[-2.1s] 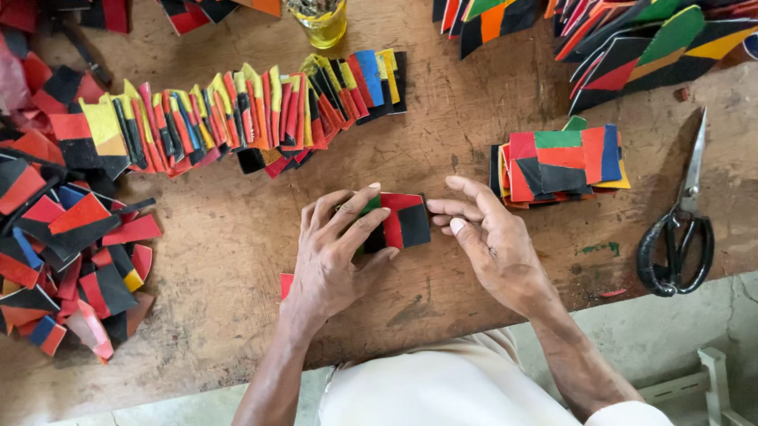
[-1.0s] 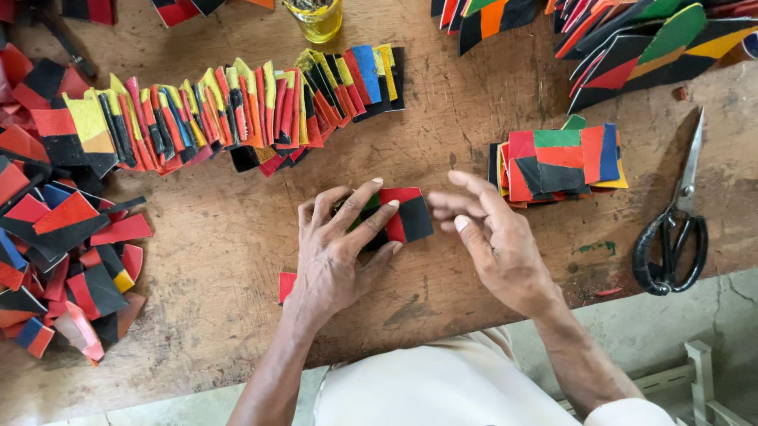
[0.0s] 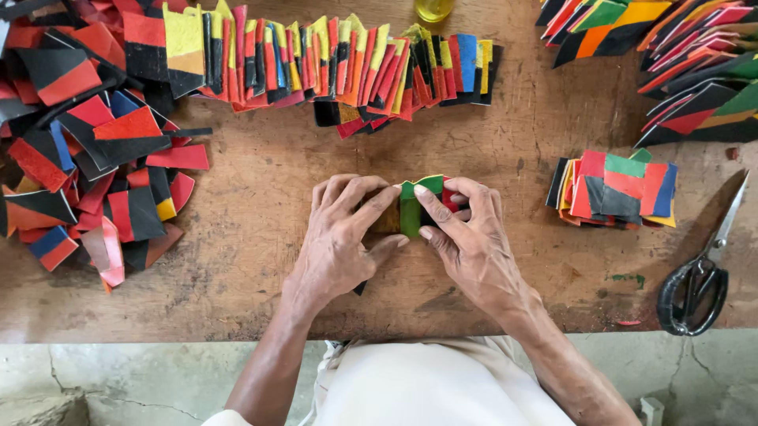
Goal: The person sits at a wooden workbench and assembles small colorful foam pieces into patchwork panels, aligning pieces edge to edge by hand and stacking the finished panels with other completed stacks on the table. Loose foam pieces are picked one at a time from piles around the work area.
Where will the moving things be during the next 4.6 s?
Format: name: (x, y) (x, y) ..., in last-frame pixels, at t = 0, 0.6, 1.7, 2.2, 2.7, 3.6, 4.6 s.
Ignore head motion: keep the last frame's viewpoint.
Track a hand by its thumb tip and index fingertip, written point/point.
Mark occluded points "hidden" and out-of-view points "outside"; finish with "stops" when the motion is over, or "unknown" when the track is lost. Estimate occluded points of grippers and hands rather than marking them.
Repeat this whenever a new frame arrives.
small red and black foam piece: (359, 285) (359, 285) (337, 215) (355, 228) (354, 211) (373, 212) (372, 228)
left hand: (403, 243)/(400, 186) (338, 273)/(317, 234) (330, 223)/(343, 202) (362, 239)/(354, 230) (351, 215)/(332, 189) (361, 215)/(352, 193) (363, 229)/(384, 207)

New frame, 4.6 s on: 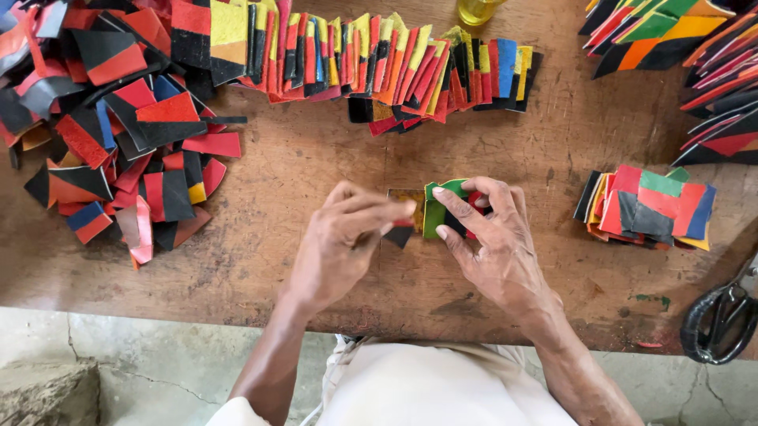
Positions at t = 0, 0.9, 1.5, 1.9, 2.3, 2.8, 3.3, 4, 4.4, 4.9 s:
green, red and black patchwork piece: (457, 209) (455, 211) (456, 211) (455, 210) (453, 209) (453, 209) (454, 207) (479, 212) stops
small red and black foam piece: (400, 227) (403, 213) (396, 213) (401, 214) (400, 213) (399, 211) (400, 210) (418, 208) stops
left hand: (390, 227)/(412, 207) (398, 247)/(393, 163) (392, 248)/(398, 194) (397, 246)/(401, 179) (399, 247)/(401, 175) (401, 247)/(386, 154) (402, 242)/(407, 203) (414, 248)/(435, 224) (421, 246)/(444, 222) (414, 256)/(438, 191)
right hand: (442, 234)/(437, 192) (442, 234)/(435, 194) (443, 234)/(435, 193) (442, 234)/(434, 193) (441, 235)/(433, 194) (439, 234)/(433, 192) (439, 231)/(433, 195) (580, 196)/(574, 160) (546, 202)/(548, 170) (464, 243)/(499, 174)

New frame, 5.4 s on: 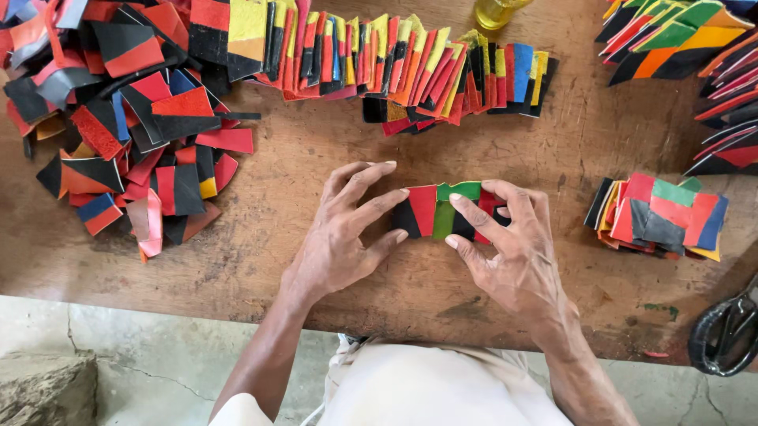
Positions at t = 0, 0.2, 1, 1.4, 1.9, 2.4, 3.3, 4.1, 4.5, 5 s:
green, red and black patchwork piece: (470, 212) (470, 212) (467, 216) (479, 226) (478, 229) (471, 224) (459, 225) (456, 229) (468, 223) (518, 208)
small red and black foam piece: (413, 212) (413, 212) (418, 216) (425, 213) (417, 208) (417, 205) (407, 210) (403, 219) (405, 219) (431, 208)
left hand: (401, 237)/(406, 191) (401, 238)/(394, 167) (417, 232)/(416, 192) (440, 219)/(428, 185) (436, 210)/(404, 194) (425, 204)/(415, 167) (420, 199)/(398, 177) (418, 203)/(405, 176) (418, 199)/(405, 179) (445, 227)/(449, 195)
right hand: (453, 245)/(454, 199) (452, 245)/(452, 199) (454, 231)/(466, 177) (465, 218)/(468, 196) (453, 210)/(453, 199) (453, 206)/(455, 190) (438, 209)/(444, 191) (436, 206)/(439, 194) (450, 220)/(466, 143) (471, 229)/(481, 204)

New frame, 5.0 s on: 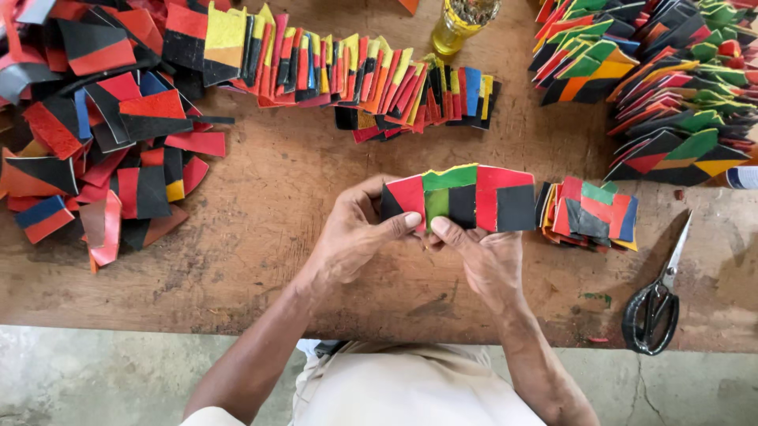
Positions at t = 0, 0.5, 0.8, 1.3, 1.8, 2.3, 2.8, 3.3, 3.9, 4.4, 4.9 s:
green, red and black patchwork piece: (478, 199) (478, 198) (468, 200) (470, 193) (472, 195) (474, 193) (472, 190) (469, 185) (473, 189) (517, 225) (629, 241)
small red and black foam piece: (403, 202) (406, 211) (408, 218) (400, 211) (398, 209) (400, 216) (398, 206) (395, 198) (397, 192) (446, 222) (554, 238)
left hand: (416, 217)/(419, 190) (420, 227)/(424, 203) (415, 233)/(425, 212) (413, 222)/(419, 219) (410, 217)/(413, 217) (411, 224)/(419, 217) (414, 217)/(418, 207) (412, 214)/(416, 195) (418, 208)/(421, 189) (480, 232)/(473, 203) (577, 210)/(572, 190)
right hand: (439, 221)/(446, 199) (455, 226)/(447, 218) (452, 225)/(444, 233) (445, 222)/(438, 214) (434, 217)/(439, 201) (437, 218)/(443, 197) (433, 215)/(439, 198) (434, 215)/(438, 198) (434, 210)/(435, 198) (534, 234)/(546, 207) (651, 250)/(658, 229)

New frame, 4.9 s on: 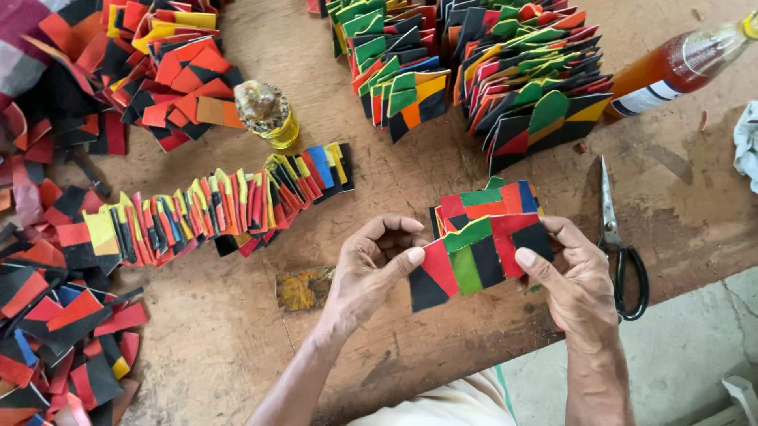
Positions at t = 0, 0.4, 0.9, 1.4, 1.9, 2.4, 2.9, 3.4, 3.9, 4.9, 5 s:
green, red and black patchwork piece: (495, 251) (609, 138) (555, 145) (562, 141) stops
small red and black foam piece: (431, 276) (525, 151) (506, 159) (506, 153) stops
stained yellow-brown flat plate: (308, 289) (308, 289) (308, 289) (308, 289) (344, 292) (327, 306) (327, 306) (327, 306) (327, 306) hidden hidden
stack of multicolored patchwork panels: (486, 207) (493, 216) (494, 225) (471, 263) (455, 251) (411, 234) stops
black, orange-red and green patchwork piece: hidden hidden hidden hidden hidden hidden (308, 183) (307, 179) (307, 181) (299, 311) (315, 315)
small yellow, orange and black foam piece: hidden hidden hidden hidden hidden hidden hidden hidden hidden (314, 331) (312, 357)
left hand: (423, 252)/(419, 229) (478, 243)/(459, 191) (458, 270)/(484, 227) (437, 328)/(438, 254) (331, 329)/(323, 275) (284, 282)/(262, 253) (326, 203)/(291, 156) (307, 194)/(285, 153) (302, 193)/(279, 147) (292, 340)/(284, 280) (297, 350)/(271, 287)
right hand: (523, 249)/(525, 223) (622, 145)/(640, 124) (536, 176)/(573, 136) (535, 183)/(578, 141) (462, 294)/(455, 216) (390, 219)/(384, 178) (304, 202)/(300, 159) (314, 199)/(298, 155) (320, 188)/(302, 154) (332, 322)/(329, 280) (334, 317)/(327, 281)

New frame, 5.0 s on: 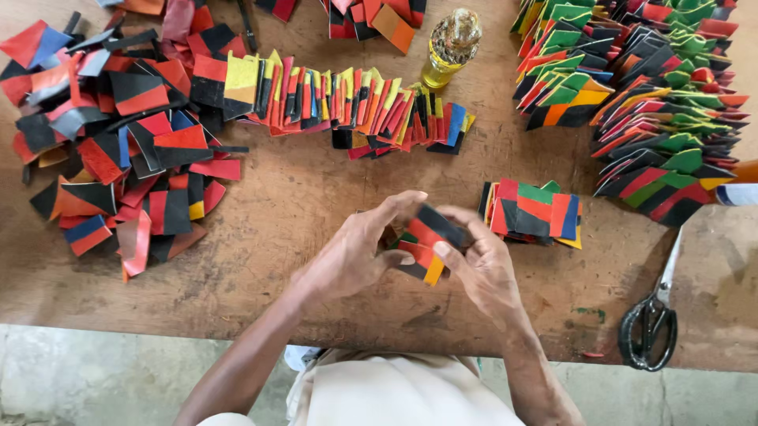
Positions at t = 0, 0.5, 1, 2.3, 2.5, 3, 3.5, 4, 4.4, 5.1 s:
stained yellow-brown flat plate: hidden (395, 228) (383, 233) hidden hidden hidden hidden (376, 228) (376, 228) hidden
black, orange-red and green patchwork piece: (431, 238) (455, 250) (427, 240) (426, 235) (424, 235) (426, 234) (424, 233) (417, 237) stops
small yellow, orange and black foam piece: (428, 269) (414, 257) (339, 213) (337, 228) (337, 228) (337, 228) (337, 228) (336, 233) (367, 234) (375, 231)
left hand: (409, 260)/(423, 193) (407, 269)/(407, 256) (364, 240)/(373, 218) (415, 263)/(420, 230) (414, 264)/(420, 230) (414, 264)/(420, 229) (414, 264)/(419, 228) (345, 267)/(350, 202) (372, 267)/(371, 213) (369, 261)/(370, 196)
right hand: (437, 249)/(440, 217) (452, 252)/(450, 227) (436, 246)/(456, 204) (469, 256)/(473, 224) (484, 251)/(483, 219) (476, 237)/(473, 213) (447, 240)/(448, 214) (403, 256)/(401, 219) stops

